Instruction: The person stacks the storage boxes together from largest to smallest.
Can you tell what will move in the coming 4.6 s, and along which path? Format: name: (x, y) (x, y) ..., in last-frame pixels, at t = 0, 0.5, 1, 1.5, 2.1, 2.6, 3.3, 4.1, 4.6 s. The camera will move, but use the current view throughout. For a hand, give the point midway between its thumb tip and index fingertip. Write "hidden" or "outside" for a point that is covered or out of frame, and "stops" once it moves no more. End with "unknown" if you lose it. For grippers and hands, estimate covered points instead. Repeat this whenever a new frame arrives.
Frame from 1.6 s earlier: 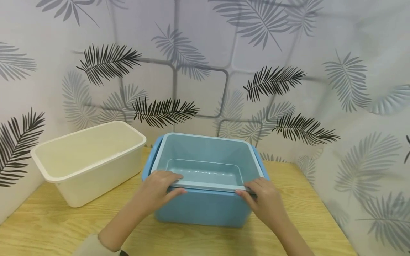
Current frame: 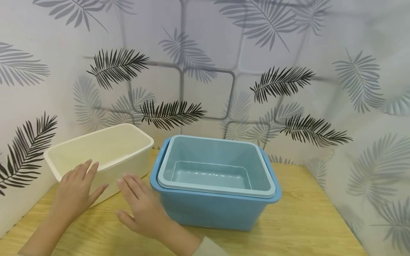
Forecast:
white plastic storage box: (101, 163) (101, 163) (100, 165) (102, 167) (100, 170) (97, 171) (98, 176) (96, 179) (90, 180)
left hand: (111, 171) (112, 172) (108, 175) (102, 180) (97, 180) (92, 181) (87, 183) (78, 194) (68, 194)
right hand: (127, 189) (131, 177) (130, 173) (133, 173) (132, 175) (132, 176) (130, 177) (139, 184) (135, 186)

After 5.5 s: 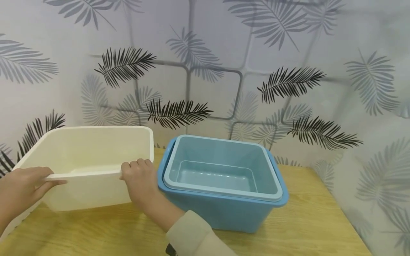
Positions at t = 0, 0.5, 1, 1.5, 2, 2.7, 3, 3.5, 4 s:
white plastic storage box: (91, 168) (89, 161) (89, 152) (90, 144) (94, 139) (105, 132) (109, 130) (129, 129) (154, 129)
left hand: (71, 178) (68, 170) (64, 162) (63, 154) (69, 149) (79, 143) (77, 139) (101, 137) (127, 136)
right hand: (132, 169) (132, 163) (134, 157) (136, 150) (141, 145) (148, 139) (151, 137) (169, 136) (191, 136)

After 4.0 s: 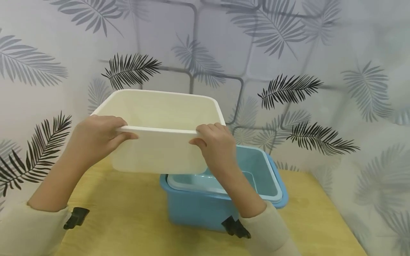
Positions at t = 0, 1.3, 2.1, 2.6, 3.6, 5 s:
white plastic storage box: (160, 131) (210, 134) (228, 139) (229, 148) (227, 157) (224, 164)
left hand: (135, 136) (187, 140) (206, 146) (207, 154) (207, 167) (205, 178)
right hand: (194, 138) (243, 142) (263, 148) (262, 157) (257, 172) (253, 183)

